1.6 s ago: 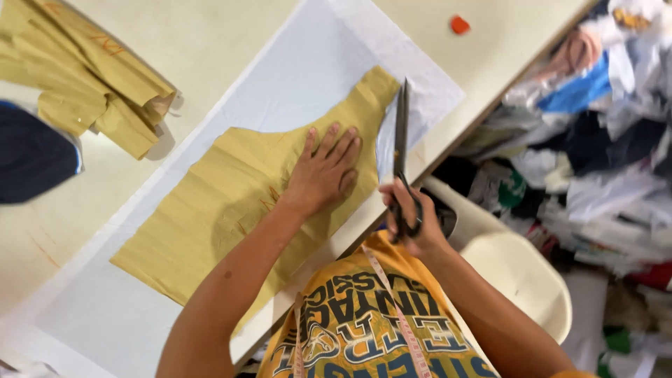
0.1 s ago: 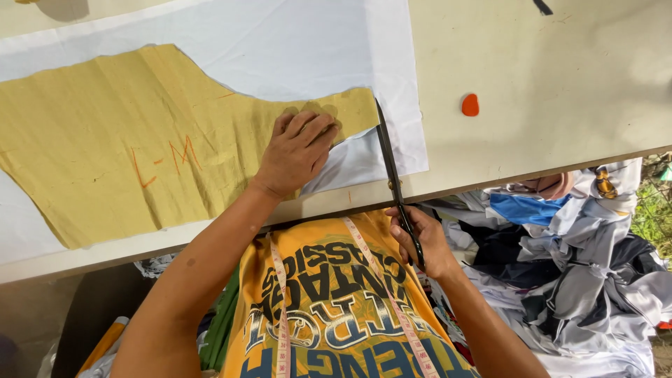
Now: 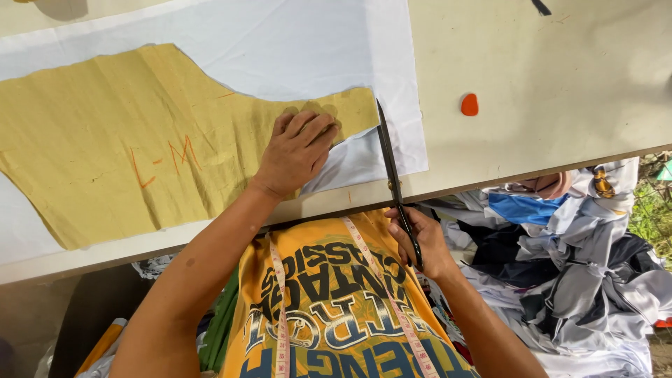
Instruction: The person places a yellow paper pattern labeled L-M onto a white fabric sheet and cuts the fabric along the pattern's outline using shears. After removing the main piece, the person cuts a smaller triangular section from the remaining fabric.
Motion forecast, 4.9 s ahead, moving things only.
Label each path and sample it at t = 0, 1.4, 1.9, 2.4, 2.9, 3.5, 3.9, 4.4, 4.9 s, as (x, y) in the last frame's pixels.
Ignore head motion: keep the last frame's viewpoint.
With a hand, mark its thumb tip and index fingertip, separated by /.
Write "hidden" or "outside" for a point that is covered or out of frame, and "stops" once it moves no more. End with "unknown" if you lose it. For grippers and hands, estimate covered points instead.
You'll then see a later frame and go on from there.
large black shears: (395, 185) (452, 120) (452, 86) (423, 84) (401, 87) (373, 100) (351, 110) (344, 116) (340, 125)
left hand: (324, 138)/(336, 129) (325, 140)/(330, 131) (312, 129)/(320, 130) (309, 127)/(317, 127) (305, 129)/(313, 127) (323, 142)/(325, 133) (316, 145)/(316, 140) (284, 143)/(286, 146) (223, 125)/(221, 120)
right hand: (391, 226)/(387, 217) (479, 154)/(473, 144) (494, 112)/(489, 105) (462, 109)/(455, 107) (437, 112)/(443, 101) (409, 132)/(417, 115) (387, 141)/(388, 129) (378, 152)/(384, 144) (360, 168)/(376, 152)

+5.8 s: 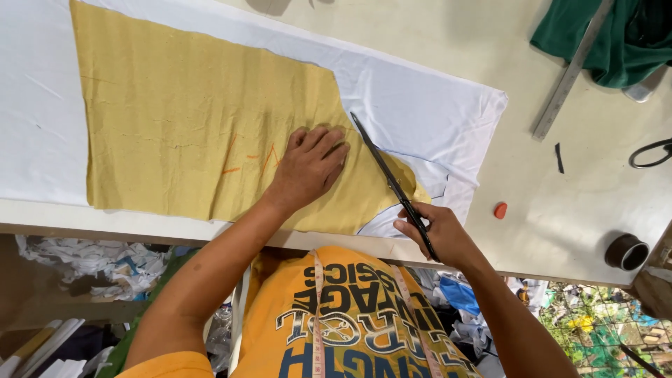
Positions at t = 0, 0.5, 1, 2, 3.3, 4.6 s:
large black shears: (394, 184) (378, 174) (367, 158) (366, 150) (363, 141) (400, 83)
left hand: (342, 153)/(343, 151) (339, 154)/(342, 148) (337, 152)/(339, 148) (318, 125)/(322, 110) (304, 104)/(308, 97) (301, 98)/(306, 92)
right hand: (397, 225)/(399, 220) (374, 214)/(379, 212) (361, 198)/(365, 195) (362, 190)/(363, 188) (355, 180)/(356, 179) (428, 111)/(428, 106)

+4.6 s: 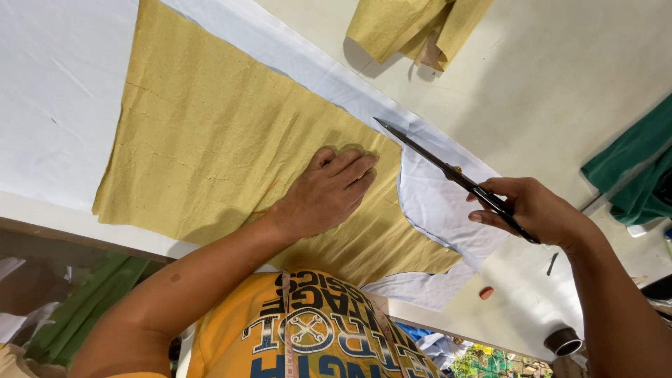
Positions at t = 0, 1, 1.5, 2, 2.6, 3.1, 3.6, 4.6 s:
large black shears: (454, 175) (410, 147) (390, 131) (367, 117) (329, 92) (294, 69) (259, 47) outside
left hand: (363, 177)/(370, 174) (362, 179)/(361, 179) (363, 193)/(363, 189) (363, 205)/(361, 194) (364, 202)/(360, 196) (367, 215)/(366, 206) (364, 207)/(360, 197) (364, 207)/(359, 197)
right hand: (472, 218)/(472, 208) (426, 193)/(423, 181) (404, 178)/(404, 168) (381, 164)/(384, 158) (338, 150)/(349, 138) (306, 130)/(316, 117) (273, 111)/(287, 101) (206, 63)/(231, 61)

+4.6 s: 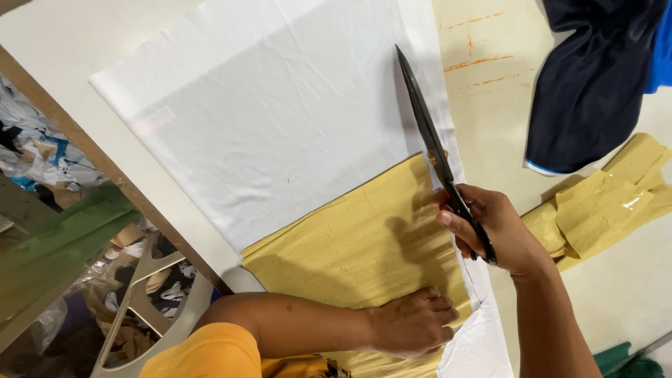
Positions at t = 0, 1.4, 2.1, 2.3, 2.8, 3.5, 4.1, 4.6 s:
large black shears: (440, 161) (424, 108) outside outside outside outside outside (28, 244)
left hand: (440, 344)/(438, 332) (440, 343)/(433, 337) (441, 329)/(438, 327) (431, 322)/(438, 318) (439, 323)/(444, 324) (428, 309)/(437, 310) (344, 258)/(359, 249) (52, 32)/(74, 34)
right hand: (437, 213)/(435, 210) (421, 161)/(418, 164) outside outside outside outside outside outside

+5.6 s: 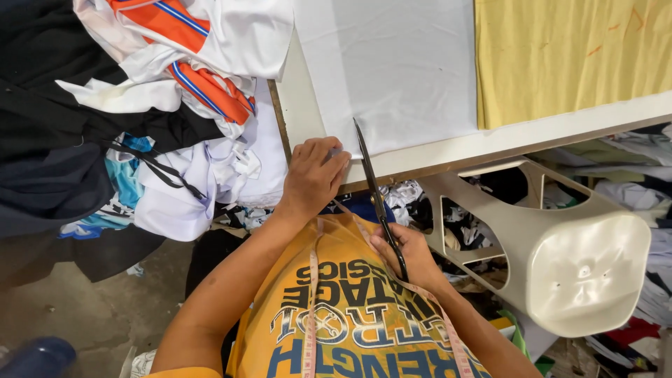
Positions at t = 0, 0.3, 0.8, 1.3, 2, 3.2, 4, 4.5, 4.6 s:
large black shears: (377, 200) (371, 173) (364, 145) (359, 113) (355, 88) (383, 51) outside outside outside
narrow white fabric offcut: hidden hidden hidden hidden hidden (314, 32) outside outside outside
left hand: (345, 160)/(346, 159) (345, 158)/(346, 157) (344, 159)/(343, 159) (344, 163)/(345, 163) (344, 162)/(345, 160) (304, 110)/(309, 106) outside outside outside
right hand: (372, 240)/(372, 237) (369, 217)/(364, 213) (360, 176)/(359, 192) (359, 140)/(353, 156) (354, 111)/(350, 133) (398, 58)/(380, 99) outside/(661, 181) outside/(662, 129) outside

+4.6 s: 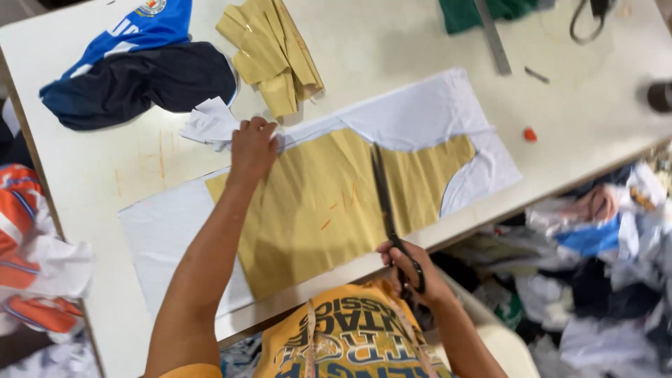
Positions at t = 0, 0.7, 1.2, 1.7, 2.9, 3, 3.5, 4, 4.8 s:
large black shears: (390, 223) (363, 181) (385, 159) (420, 32) (413, 40) stops
narrow white fabric offcut: (236, 128) (271, 116) (229, 130) (156, 146) hidden hidden hidden hidden hidden
torn yellow paper pattern: (271, 55) (271, 55) (271, 55) (271, 55) (283, 50) (278, 56) (302, 53) (288, 59) (288, 59)
small tan paper strip: hidden hidden hidden hidden hidden hidden (325, 65) (292, 84) (201, 222)
left hand: (277, 139)/(275, 128) (288, 120)/(286, 117) (202, 131)/(199, 131) (150, 160)/(141, 148) (267, 96)/(249, 78) (301, 95)/(295, 80) (315, 94)/(305, 95) (299, 112)/(295, 114) (211, 242)/(213, 248)
right hand: (395, 249)/(383, 251) (394, 167)/(383, 189) (413, 148)/(407, 163) (431, 40)/(435, 14) (335, 43)/(338, 30) (305, 76)/(308, 48) (383, 31)/(384, 34) (400, 74)/(402, 78) (456, 213)/(458, 206)

